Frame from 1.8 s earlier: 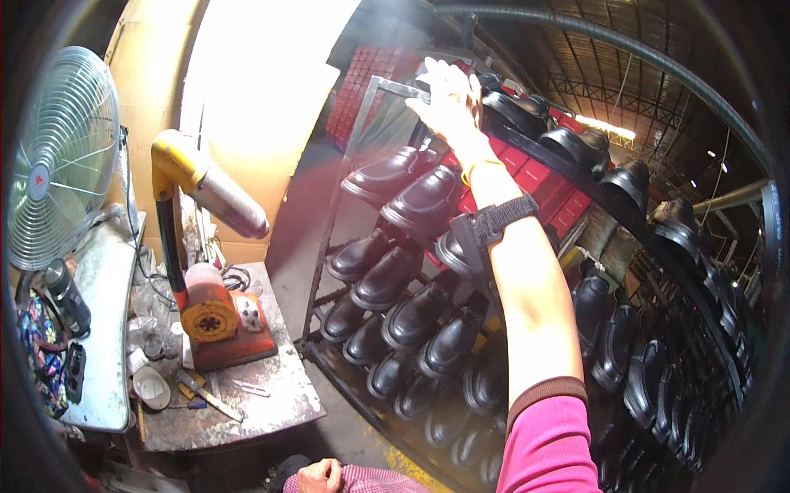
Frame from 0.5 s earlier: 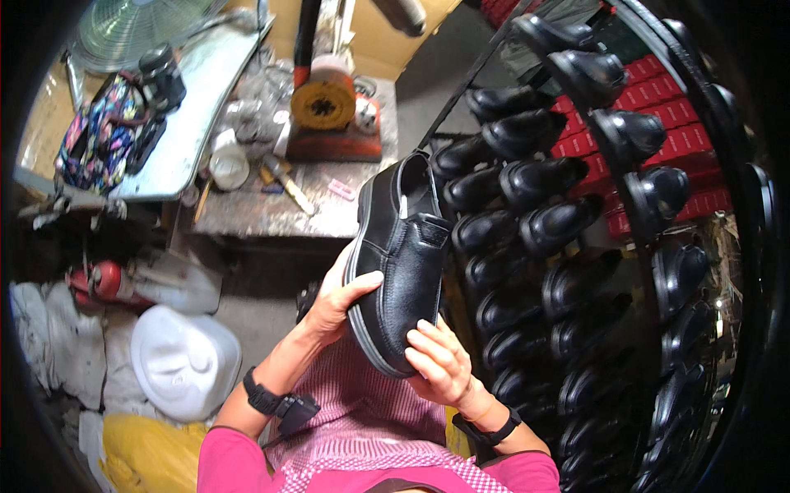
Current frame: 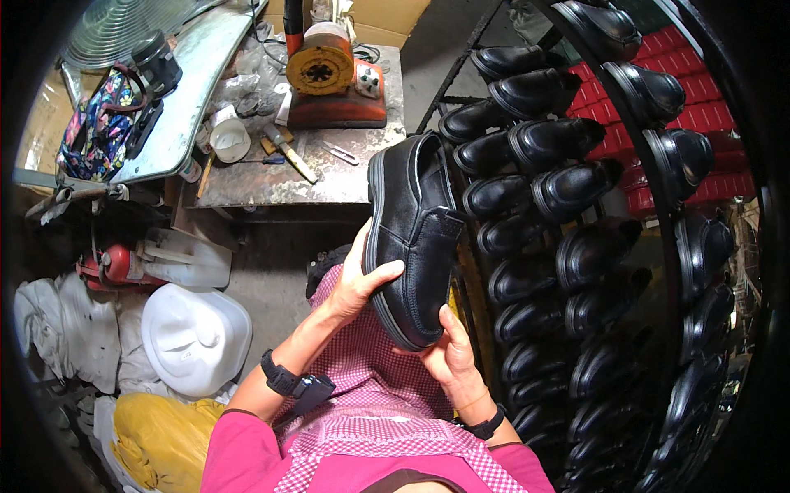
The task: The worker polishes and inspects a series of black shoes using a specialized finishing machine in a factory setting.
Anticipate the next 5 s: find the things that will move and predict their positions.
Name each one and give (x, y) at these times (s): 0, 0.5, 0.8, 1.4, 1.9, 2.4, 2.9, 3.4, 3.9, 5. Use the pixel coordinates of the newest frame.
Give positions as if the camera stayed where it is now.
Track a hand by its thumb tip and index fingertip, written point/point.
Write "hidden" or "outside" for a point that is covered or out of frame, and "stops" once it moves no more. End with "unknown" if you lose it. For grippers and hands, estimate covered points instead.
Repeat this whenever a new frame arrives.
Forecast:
black leather slip-on shoe: (413, 238) (418, 139) (423, 80) (422, 16) (401, 30) (424, 12) (411, 21) (386, 172) (373, 248) (429, 221)
left hand: (400, 264)/(384, 217) (360, 241)/(367, 240) (369, 242)/(369, 239) (364, 233)/(366, 233) (366, 232)/(367, 230) (363, 230)/(364, 231) (361, 230)/(363, 232) (298, 181)/(331, 181) (314, 238)/(280, 184) (282, 218)/(304, 206)
right hand: (447, 306)/(417, 297) (444, 183)/(432, 177) (444, 110)/(430, 110) (438, 29)/(426, 32) (411, 40)/(421, 44) (425, 9)/(458, 13) (415, 20)/(451, 15) (430, 225)/(445, 189) (428, 308)/(449, 262) (509, 282)/(521, 242)

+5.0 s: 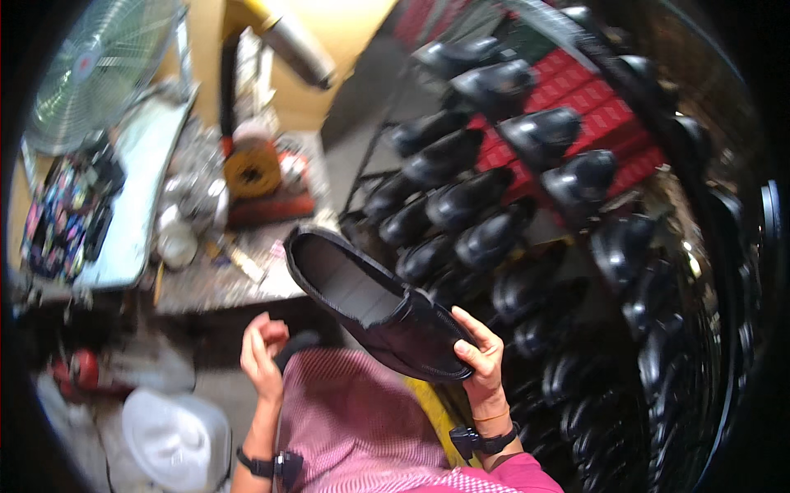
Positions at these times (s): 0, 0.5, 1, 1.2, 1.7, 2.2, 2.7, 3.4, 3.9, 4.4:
black leather slip-on shoe: (377, 308) outside outside outside stops
black leather slip-on shoe: hidden (605, 33) (605, 33) (605, 33) outside (507, 105) (337, 300) (338, 177) (329, 119) (323, 118)
left hand: (251, 332)/(267, 317) (344, 349)/(342, 350) (339, 329)/(339, 327) (342, 328)/(340, 325) (346, 338)/(346, 334) (333, 336)/(337, 322) (343, 342)/(313, 304) (327, 334)/(327, 324) (322, 325)/(321, 317) (317, 322)/(316, 316)
right hand: (456, 345)/(458, 309) outside outside (569, 2)/outside (570, 0)/outside (499, 270)/(545, 230) (387, 371)/(392, 336) (360, 205)/(349, 206) (347, 135)/(335, 136) (343, 131)/(332, 134)

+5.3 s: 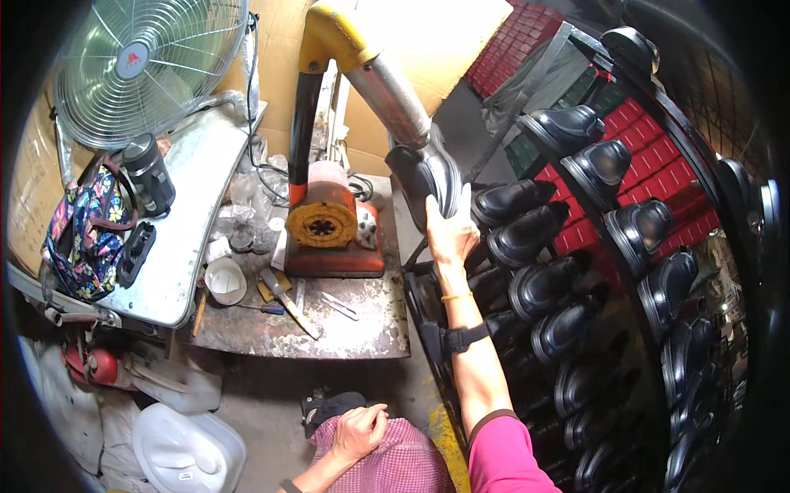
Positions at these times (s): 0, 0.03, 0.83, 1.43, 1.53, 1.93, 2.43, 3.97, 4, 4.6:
black leather slip-on shoe: (425, 176) (424, 179) (720, 167) (684, 102) stops
black leather slip-on shoe: (755, 199) (755, 199) (755, 199) (755, 199) (755, 199) (752, 185) hidden (425, 301) (426, 295) (431, 189)
left hand: (382, 416)/(384, 409) (381, 415)/(383, 409) (392, 422)/(394, 417) (393, 422)/(395, 418) (394, 420)/(395, 417) (402, 424)/(404, 419) (406, 421)/(409, 414) (393, 422)/(390, 403) (393, 422)/(391, 403) (389, 416)/(388, 403)
right hand: (431, 198)/(470, 183) (430, 208)/(469, 193) (739, 267)/(744, 247) (727, 145)/(745, 131) (731, 172)/(746, 149) (736, 171)/(745, 161) (741, 313)/(758, 311) (437, 350)/(474, 325) (437, 343)/(475, 318) (438, 215)/(473, 192)

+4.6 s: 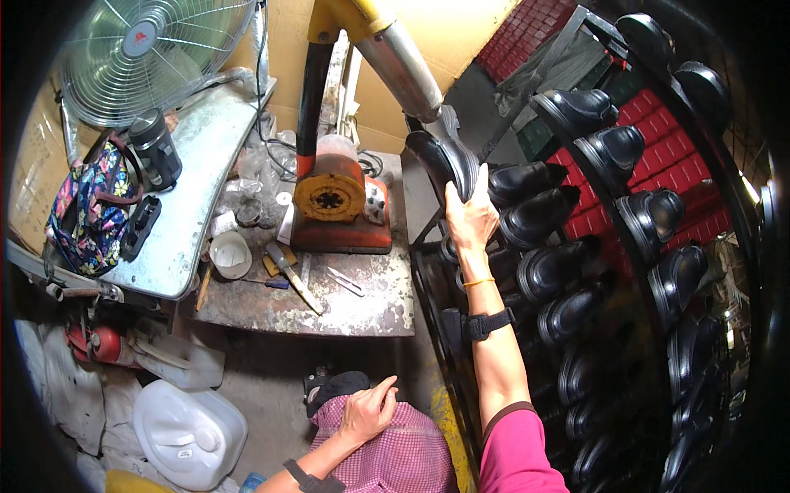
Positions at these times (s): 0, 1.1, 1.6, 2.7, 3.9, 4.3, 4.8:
black leather slip-on shoe: (444, 160) (436, 152) (443, 280) (746, 160) stops
black leather slip-on shoe: hidden hidden hidden hidden (436, 402) (401, 371) (419, 313)
left hand: (392, 394)/(392, 380) (387, 396)/(388, 383) (388, 397)/(389, 385) (394, 410)/(398, 402) (437, 449)/(425, 395) (407, 425)/(383, 369) (381, 392)/(373, 368)
right hand: (450, 187)/(487, 166) (466, 174)/(449, 175) (463, 355)/(502, 330) unknown

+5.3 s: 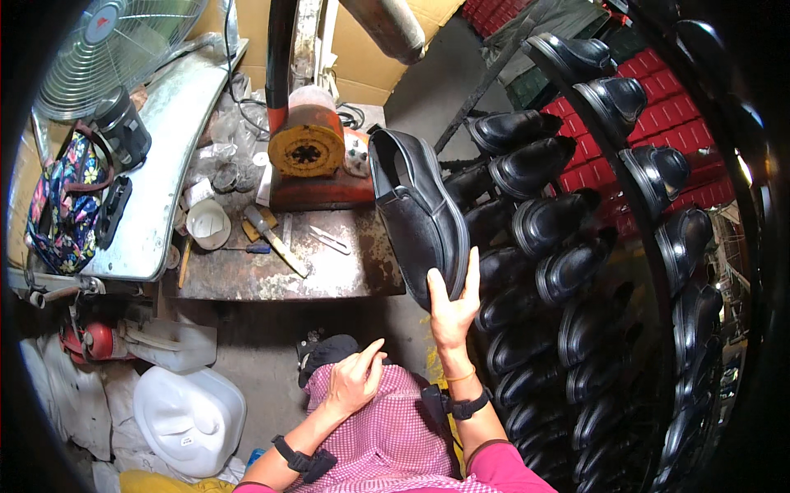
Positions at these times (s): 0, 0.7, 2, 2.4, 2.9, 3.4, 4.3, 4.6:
black leather slip-on shoe: (418, 216) (427, 99) (392, 277) (311, 333) (363, 348) hidden hidden hidden
left hand: (379, 359)/(379, 342) (378, 358)/(380, 343) (373, 360)/(362, 329) (345, 390)/(341, 359) (388, 422)/(346, 383) (398, 400)/(397, 371) (404, 405)/(408, 386) (397, 403)/(402, 385)
right hand: (433, 272)/(477, 248) (435, 115)/(479, 97) (416, 346)/(454, 319) (381, 400)/(382, 377) (413, 419)/(401, 392) (716, 394)/(738, 372) unknown

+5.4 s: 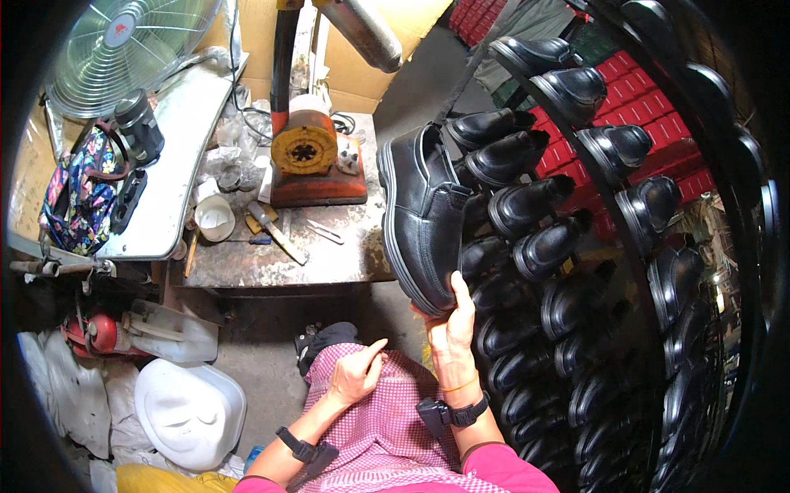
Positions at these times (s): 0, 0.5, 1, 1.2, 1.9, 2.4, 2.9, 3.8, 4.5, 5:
black leather slip-on shoe: (423, 219) (406, 135) (402, 92) (402, 92) (400, 91) (403, 95) (397, 336) hidden hidden hidden
left hand: (379, 357)/(382, 341) (375, 346)/(380, 331) (371, 343)/(377, 332) (371, 343)/(377, 331) (372, 342)/(378, 332) (373, 346)/(378, 336) (316, 292)/(354, 287) (391, 347)/(400, 338) (395, 354)/(403, 351) (396, 355)/(404, 353)
right hand: (458, 274)/(441, 268) (433, 171)/(420, 171) (425, 114)/(408, 114) (425, 111)/(406, 110) (409, 112)/(443, 97) (426, 125)/(464, 113) (465, 378)/(465, 337) unknown

